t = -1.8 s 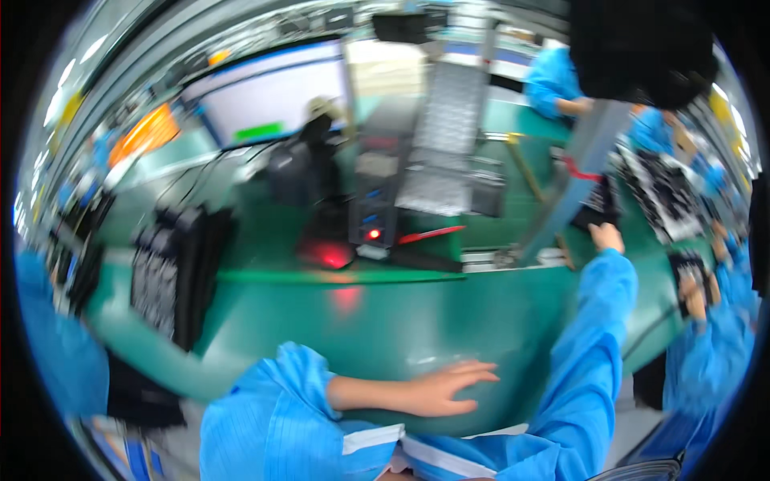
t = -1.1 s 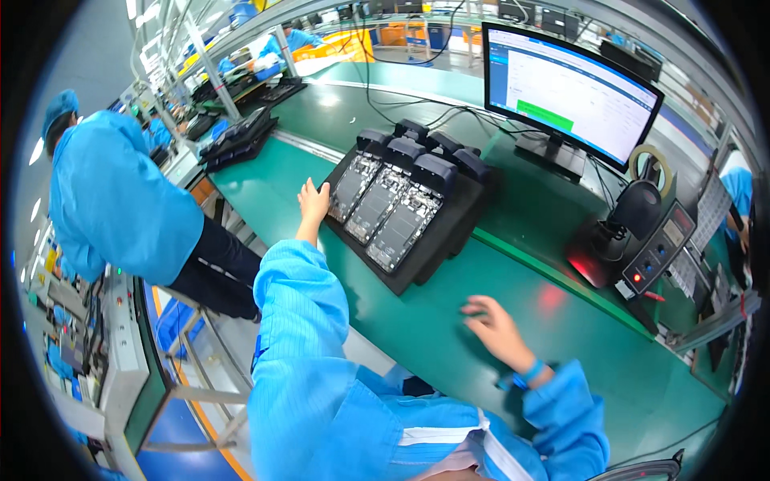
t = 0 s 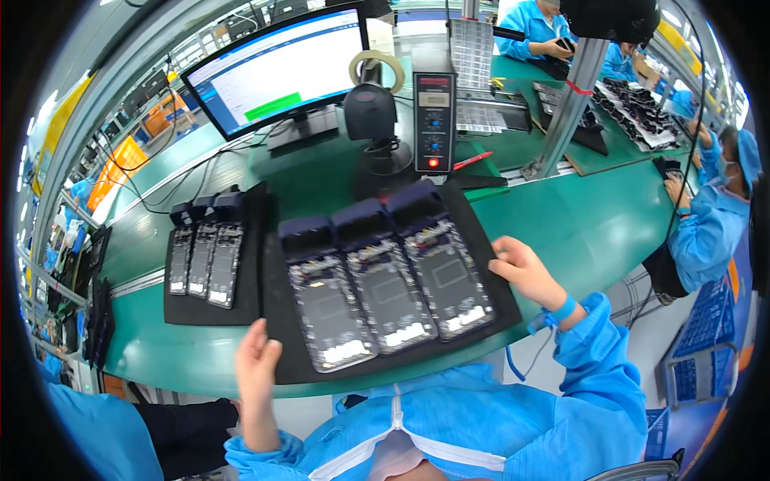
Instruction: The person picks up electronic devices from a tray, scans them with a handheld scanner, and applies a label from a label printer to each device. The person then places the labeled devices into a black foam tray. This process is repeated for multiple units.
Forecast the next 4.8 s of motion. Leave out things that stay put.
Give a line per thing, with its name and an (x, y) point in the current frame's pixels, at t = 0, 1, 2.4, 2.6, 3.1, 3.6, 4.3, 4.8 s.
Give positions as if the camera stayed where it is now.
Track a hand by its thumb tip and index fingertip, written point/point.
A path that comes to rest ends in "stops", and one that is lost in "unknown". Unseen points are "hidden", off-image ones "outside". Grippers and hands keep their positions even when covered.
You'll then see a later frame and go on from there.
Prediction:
black foam tray: (391, 289) (433, 288) (427, 296) stops
open dark purple electronic device: (325, 295) (388, 282) stops
open dark purple electronic device: (384, 278) (437, 276) (437, 285) stops
open dark purple electronic device: (443, 262) (485, 270) (484, 282) stops
red marker pen: (473, 160) (473, 160) (543, 112) (536, 110) (530, 111) (520, 98) (506, 105) (503, 192)
left hand: (276, 341)/(261, 317) (382, 318)/(358, 278) (367, 313)/(356, 288) stops
right hand: (489, 264)/(490, 256) (508, 237)/(521, 241) (513, 105)/(519, 121) (503, 108)/(514, 126) (500, 114)/(512, 132) (486, 105)/(499, 117) (476, 117)/(491, 126) (493, 181)/(502, 177)

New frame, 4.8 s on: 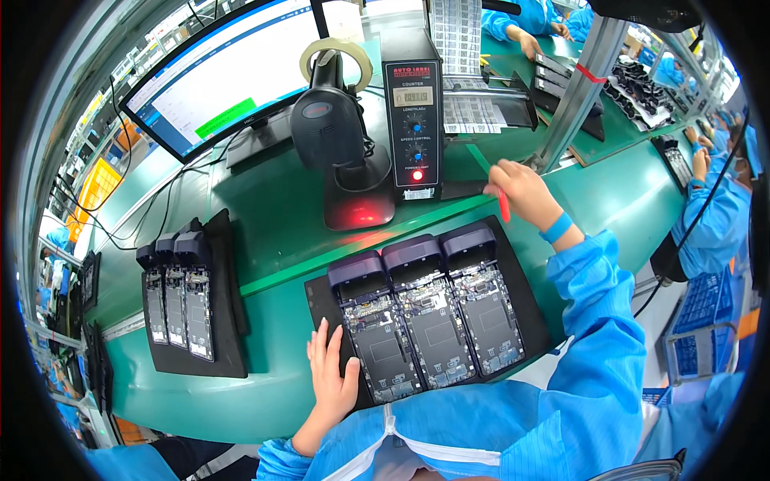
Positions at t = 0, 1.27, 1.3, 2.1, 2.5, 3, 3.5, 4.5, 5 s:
open dark purple electronic device: (375, 329) (292, 334) (286, 325) (304, 285) (323, 314) (325, 324) (358, 336) (355, 330) (355, 330)
open dark purple electronic device: (430, 315) (430, 315) (430, 315) (430, 315) (430, 315) (430, 315) (430, 315) (366, 308) (280, 205)
red marker pen: (503, 202) (468, 170) stops
white barcode label: hidden (392, 177) (370, 176) (380, 282) (347, 320) (329, 324) (329, 262) (328, 266) (327, 269)
white barcode label: hidden hidden hidden hidden hidden hidden (482, 121) (363, 171) (472, 176)
left hand: (355, 359)/(339, 330) (308, 353)/(309, 319) (300, 342)/(302, 309) (327, 309)/(323, 292) (346, 330)/(343, 314) (352, 338)/(333, 308) (350, 344)/(312, 305) (361, 332)/(373, 299) (285, 205)/(295, 195)
right hand: (491, 188)/(501, 183) (425, 154)/(418, 169) (391, 168)/(387, 184) (365, 323)/(364, 276) (326, 357)/(339, 321) (335, 347)/(343, 273) (480, 124)/(477, 134) (380, 174)/(373, 182) (478, 146)/(470, 175)

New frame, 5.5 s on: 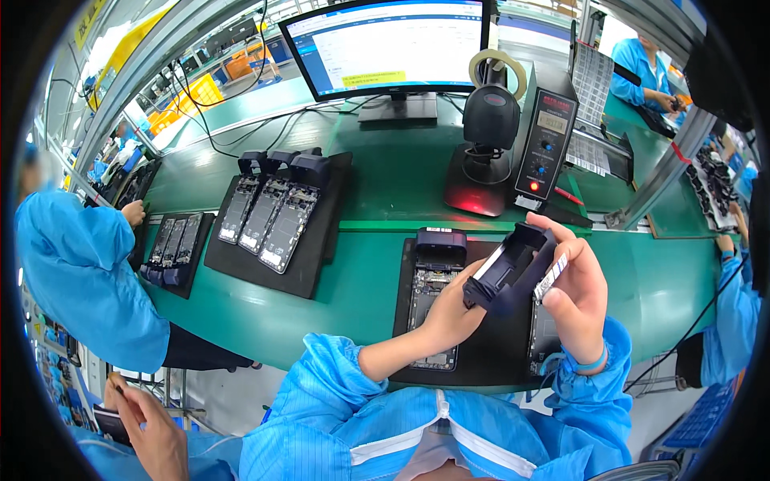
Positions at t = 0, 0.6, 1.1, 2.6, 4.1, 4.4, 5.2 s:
open dark purple electronic device: (511, 269) (505, 273) (493, 302) stops
open dark purple electronic device: (544, 334) (548, 310) (549, 300) (411, 303) (417, 297) stops
red marker pen: (570, 197) (570, 197) (570, 197) (645, 201) (593, 233) (560, 192) (566, 188)
white barcode label: (551, 277) (520, 279) (500, 228) (489, 231) stops
left hand: (490, 295)/(497, 259) (487, 295)/(489, 272) (489, 316)/(471, 269) (395, 307)/(416, 270) (406, 303)/(432, 287) (407, 302)/(428, 283) (405, 301)/(430, 289)
right hand: (543, 296)/(557, 260) (519, 286)/(547, 237) (526, 339)/(555, 300) (617, 203)/(622, 201) (585, 212)/(587, 209) (581, 195)/(582, 191) (617, 177)/(599, 179)

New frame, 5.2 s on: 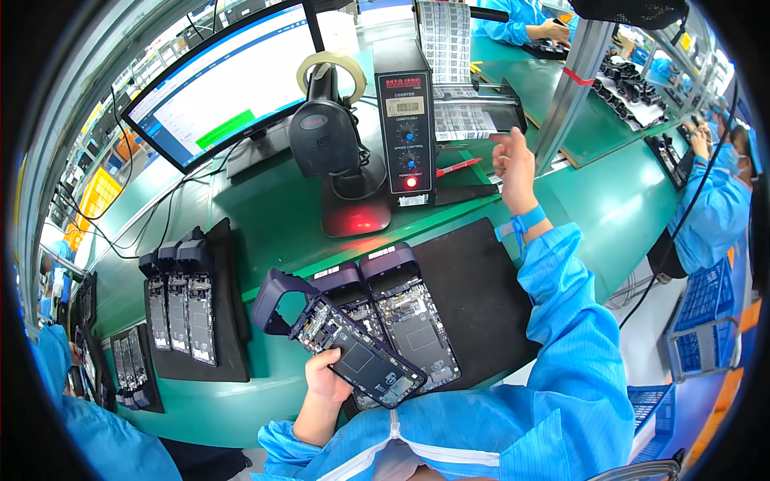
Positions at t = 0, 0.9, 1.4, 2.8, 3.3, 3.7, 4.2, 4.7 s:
open dark purple electronic device: (344, 342) (301, 244) (270, 227) (435, 292) (496, 293) (494, 298) (493, 301) (483, 303)
white barcode label: (502, 135) (408, 187) (469, 233) (396, 221) (483, 225) (480, 230) (479, 235) (468, 239)
left hand: (329, 353)/(349, 331) (297, 240)/(310, 225) (268, 224)/(277, 210) (376, 371)/(334, 328) (375, 395)/(346, 361) (375, 391)/(343, 356) (372, 394)/(345, 359) (361, 388)/(331, 356)
right hand: (512, 130)/(492, 139) (415, 166)/(415, 185) (467, 218)/(467, 209) (467, 312)/(472, 261) (516, 299)/(515, 276) (517, 299)/(513, 280) (516, 302)/(512, 282) (507, 301)/(504, 281)

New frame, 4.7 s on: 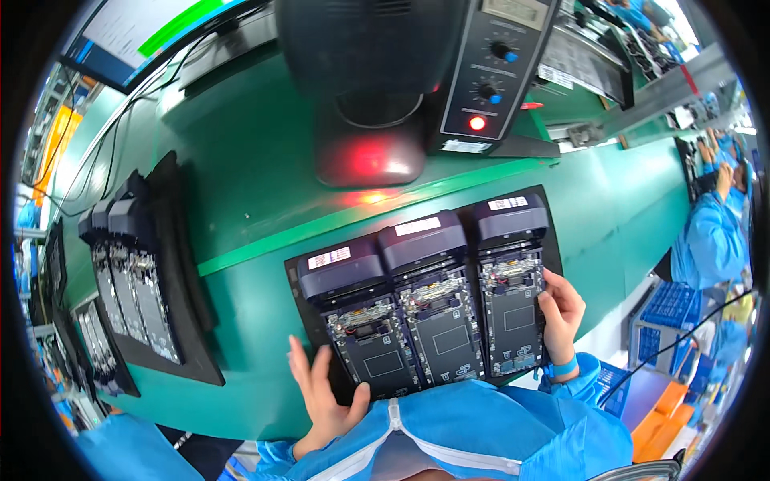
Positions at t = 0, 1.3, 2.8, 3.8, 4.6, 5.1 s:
black foam tray: (431, 304) (642, 247) hidden hidden (670, 222) (670, 222)
black foam tray: (150, 295) (150, 295) (177, 276) (187, 278) (173, 298) (362, 394)
open dark purple electronic device: (363, 325) (618, 240) hidden hidden hidden hidden
open dark purple electronic device: (436, 303) (641, 239) hidden hidden hidden hidden
open dark purple electronic device: (513, 289) (659, 236) hidden hidden hidden hidden
open dark purple electronic device: (106, 277) hidden (138, 247) (151, 233) (130, 261) (281, 338)
open dark purple electronic device: (124, 279) hidden (156, 259) (170, 246) (158, 275) (365, 372)
open dark purple electronic device: (148, 289) hidden (197, 252) (223, 241) (207, 273) (455, 354)
white barcode label: (328, 257) (635, 188) hidden hidden hidden hidden
white barcode label: (417, 226) (653, 181) hidden hidden hidden hidden
white barcode label: (508, 203) (670, 183) hidden hidden hidden hidden
left hand: (361, 384)/(324, 348) (507, 339)/(513, 289) (134, 296)/(134, 290) (129, 327)/(115, 329) (123, 324)/(124, 316) (277, 417)/(230, 397)
right hand: (541, 293)/(542, 269) (594, 273)/(595, 253) (235, 282)/(225, 253) (274, 264)/(276, 211) (258, 272)/(257, 215) (518, 339)/(513, 289)

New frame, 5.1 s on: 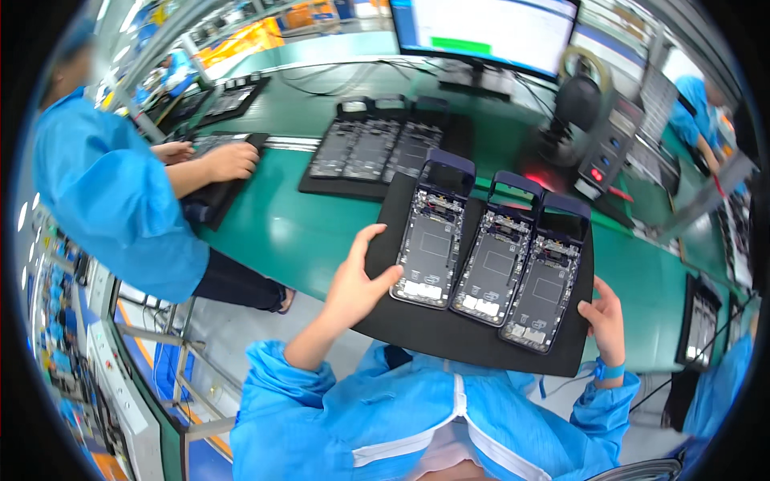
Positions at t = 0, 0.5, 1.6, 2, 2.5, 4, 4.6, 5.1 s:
black foam tray: (479, 277) (535, 296) (538, 288) stops
open dark purple electronic device: (432, 234) (500, 259) (517, 263) stops
open dark purple electronic device: (497, 254) (560, 271) stops
open dark purple electronic device: (547, 278) (595, 290) (598, 283) stops
red marker pen: (621, 194) (621, 194) (614, 195) (667, 220) (672, 173) (629, 215) (620, 191) (620, 191)
left hand: (396, 269)/(381, 228) (477, 306)/(476, 264) (497, 256)/(494, 231) (502, 275)/(502, 236) (483, 259)/(490, 232) (481, 259)/(491, 241) (487, 254)/(492, 230) (503, 291)/(508, 266)
right hand: (581, 303)/(585, 274) (599, 313)/(620, 287) (611, 197)/(613, 193) (659, 230)/(659, 230) (655, 163)/(652, 166) (634, 212)/(635, 208) (646, 190)/(641, 190) (638, 175)/(632, 175)

